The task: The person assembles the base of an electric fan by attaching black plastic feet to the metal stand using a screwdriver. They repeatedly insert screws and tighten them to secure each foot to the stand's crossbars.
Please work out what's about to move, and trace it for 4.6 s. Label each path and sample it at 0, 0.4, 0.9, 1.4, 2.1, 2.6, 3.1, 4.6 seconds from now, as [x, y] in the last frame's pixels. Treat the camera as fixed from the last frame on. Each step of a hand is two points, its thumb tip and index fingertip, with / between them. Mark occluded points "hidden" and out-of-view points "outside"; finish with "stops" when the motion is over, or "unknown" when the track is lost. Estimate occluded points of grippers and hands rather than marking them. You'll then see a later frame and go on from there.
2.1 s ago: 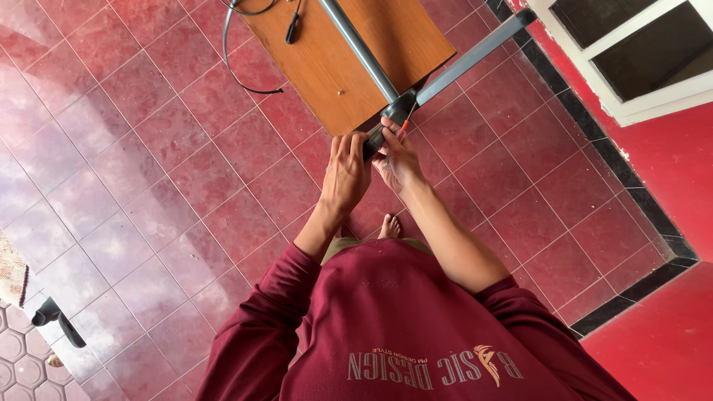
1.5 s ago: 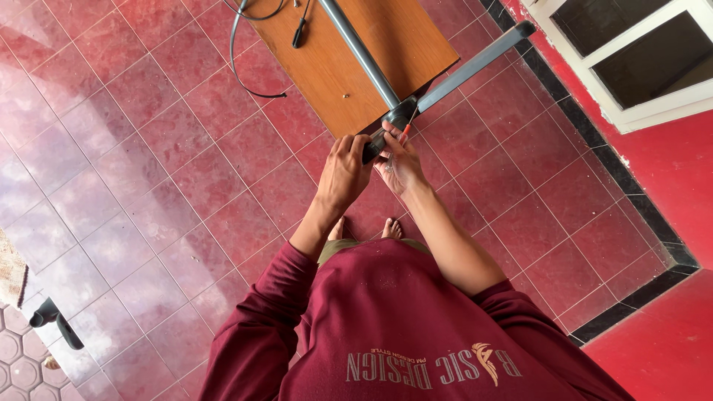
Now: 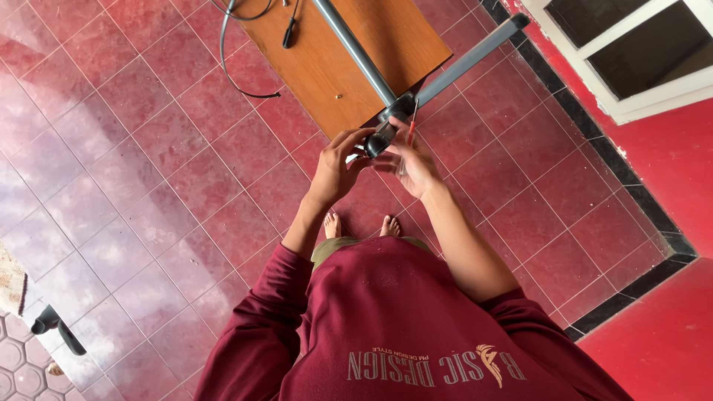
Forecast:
orange and clear handled screwdriver: [411, 128] [421, 150] [424, 152] [422, 163] [412, 160] [414, 159] [409, 158] [399, 163]
black plastic fan foot: [375, 145] [379, 142] [402, 149] [393, 150] [385, 152] [386, 151] [382, 151] [377, 156]
grey pedestal fan with cross base: [351, 45] [356, 42] outside outside outside stops
left hand: [372, 162]/[374, 130] [381, 162]/[379, 130] [397, 165]/[402, 138] [383, 157]/[397, 139] [379, 159]/[390, 138] [379, 158]/[393, 138] [375, 158]/[390, 137] [367, 164]/[387, 147]
right hand: [396, 139]/[393, 123] [394, 156]/[395, 160] [404, 148]/[408, 157] [400, 156]/[395, 158] [387, 155]/[387, 164] [391, 154]/[387, 159] [386, 154]/[383, 155] [377, 158]/[384, 153]

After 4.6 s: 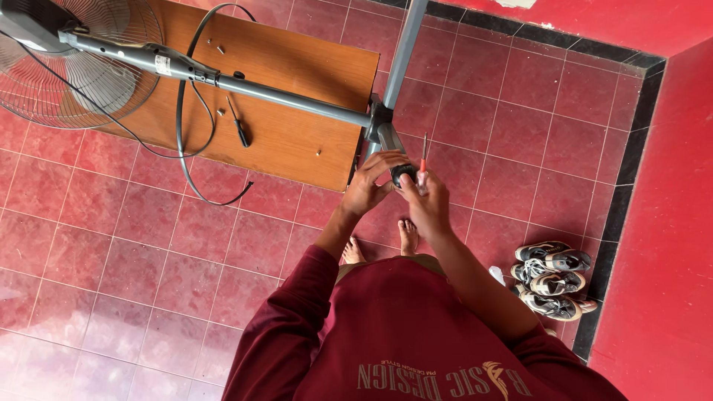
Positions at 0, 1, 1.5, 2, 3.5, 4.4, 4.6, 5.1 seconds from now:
orange and clear handled screwdriver: [423, 165] [419, 165] [450, 184] [420, 202] hidden [420, 177] [451, 187] [446, 199]
black plastic fan foot: [403, 174] [401, 177] [406, 188] [406, 188] [402, 165] [413, 171] [431, 173] [428, 177]
grey pedestal fan with cross base: [263, 92] [260, 97] [257, 96] [257, 96] [244, 60] [242, 65] [243, 63] [249, 72]
left hand: [398, 184]/[404, 161] [396, 188]/[403, 160] [386, 183]/[382, 146] [398, 199]/[397, 141] [392, 169]/[413, 146] [393, 171]/[409, 146] [393, 170]/[417, 140] [392, 170]/[398, 112]
right hand: [404, 175]/[405, 166] [401, 175]/[401, 174] [437, 187]/[434, 199] [388, 204]/[435, 171] [388, 159]/[409, 166] [400, 167]/[416, 183] [422, 174]/[445, 166] [410, 181]/[436, 173]

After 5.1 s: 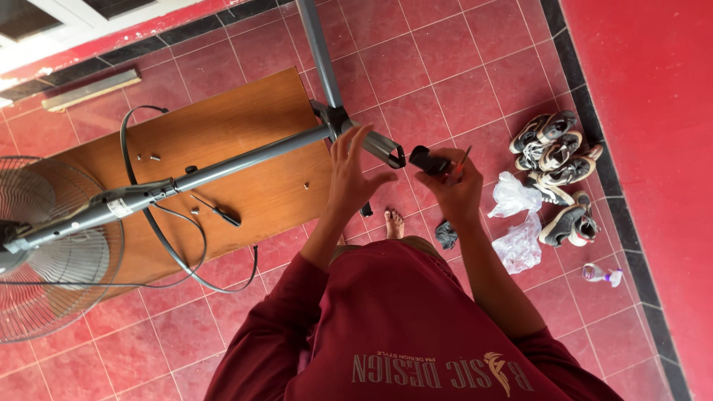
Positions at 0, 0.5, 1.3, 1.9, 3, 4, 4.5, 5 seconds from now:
orange and clear handled screwdriver: [458, 169] [421, 182] [343, 184] [349, 178] [398, 177] outside outside outside
black plastic fan foot: [430, 163] [388, 174] [306, 216] [322, 192] [332, 178] stops
left hand: [397, 177]/[369, 129] [387, 186]/[385, 163] [310, 214]/[299, 210] [329, 192]/[310, 187] [360, 183]/[356, 183] outside outside outside
right hand: [417, 175]/[435, 155] [387, 193]/[404, 153] [339, 193]/[343, 192] [343, 190]/[344, 188] [395, 180]/[389, 177] outside outside outside

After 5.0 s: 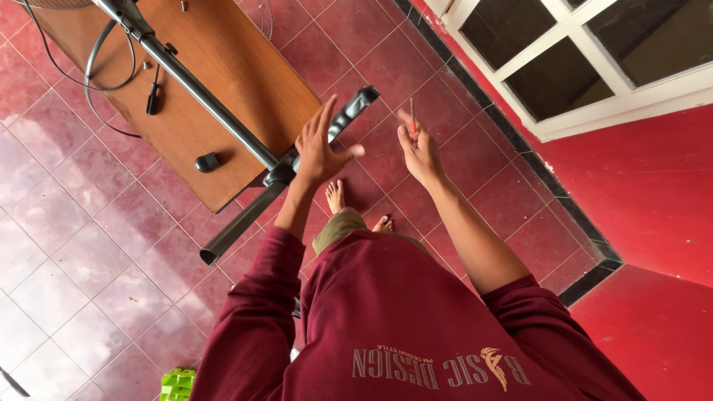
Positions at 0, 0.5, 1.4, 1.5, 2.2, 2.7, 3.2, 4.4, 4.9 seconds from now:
orange and clear handled screwdriver: [413, 126] [388, 138] [372, 142] [373, 141] [369, 141] [378, 139] [385, 146] [380, 139] [379, 139]
grey pedestal fan with cross base: [184, 80] [187, 69] [168, 57] [175, 54] [175, 54] [175, 54] [175, 54] [184, 61] [179, 60]
left hand: [366, 154]/[332, 99] [357, 97]/[363, 106] [338, 94]/[349, 79] [327, 92]/[333, 68] [360, 120]/[361, 122] [370, 121]/[372, 122] [353, 98]/[358, 87] [359, 100]/[367, 116] [350, 111]/[360, 117]
right hand: [402, 126]/[401, 111] [375, 140]/[382, 155] [379, 147]/[368, 152] [382, 146]/[373, 147] [362, 161]/[399, 118] [368, 148]/[384, 128] [386, 152]/[387, 155] [384, 146]/[377, 151] [383, 147]/[377, 153]

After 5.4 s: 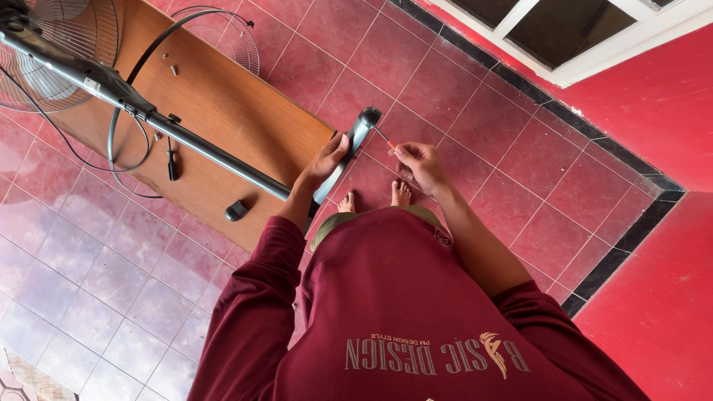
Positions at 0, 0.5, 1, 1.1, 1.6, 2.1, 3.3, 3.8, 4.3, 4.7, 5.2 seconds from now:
orange and clear handled screwdriver: [390, 144] [394, 140] [400, 142] [405, 146] [398, 144] [401, 141] [387, 151] [387, 163] [380, 181] [366, 195] [368, 185]
grey pedestal fan with cross base: [191, 140] [190, 140] [193, 143] [193, 142] [190, 147] [194, 146] [196, 143] [193, 145] [191, 152] [167, 161] [162, 159]
left hand: [347, 136]/[354, 146] [350, 137]/[356, 149] [355, 135]/[364, 143] [355, 135]/[365, 140] [360, 132]/[365, 142] [357, 133]/[365, 142] [351, 133]/[360, 120] [343, 139]/[357, 127] [333, 155]/[351, 145] [315, 173]/[334, 160] [322, 159]/[340, 144]
right hand: [398, 149]/[391, 155] [403, 141]/[393, 153] [411, 137]/[400, 150] [416, 140]/[403, 154] [410, 144]/[399, 156] [405, 144]/[400, 141] [396, 151]/[388, 155] [398, 157]/[389, 180] [392, 174]/[384, 196] [379, 187]/[363, 207] [384, 183]/[366, 198]

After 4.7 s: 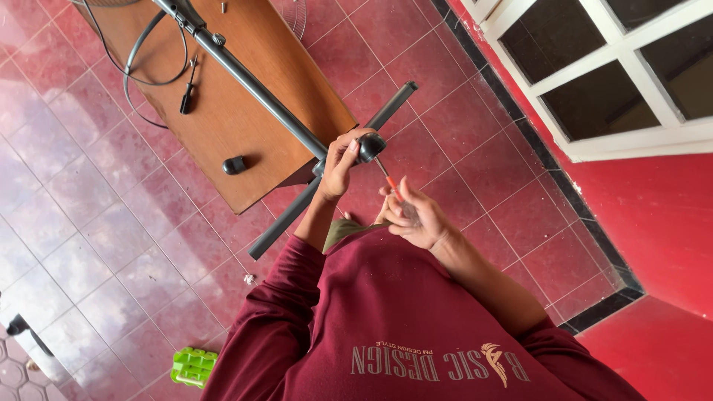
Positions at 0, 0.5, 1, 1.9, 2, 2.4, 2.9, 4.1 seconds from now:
orange and clear handled screwdriver: [391, 183] [398, 174] [405, 165] [411, 165] stops
grey pedestal fan with cross base: [234, 66] [242, 59] [247, 69] [251, 72] [253, 71] [255, 68] [249, 69] [253, 78]
left hand: [356, 142]/[376, 138] [369, 132]/[389, 125] [369, 124]/[390, 119] [372, 129]/[393, 127] [370, 129]/[394, 127] [369, 130]/[392, 129] [391, 155]/[395, 126] [405, 161]/[381, 121]
right hand: [407, 180]/[384, 194] [413, 179]/[391, 185] [415, 172]/[400, 181] [431, 165]/[415, 175] [422, 165]/[406, 179] [418, 174]/[405, 185] [419, 174]/[409, 168] [409, 179]/[411, 164]

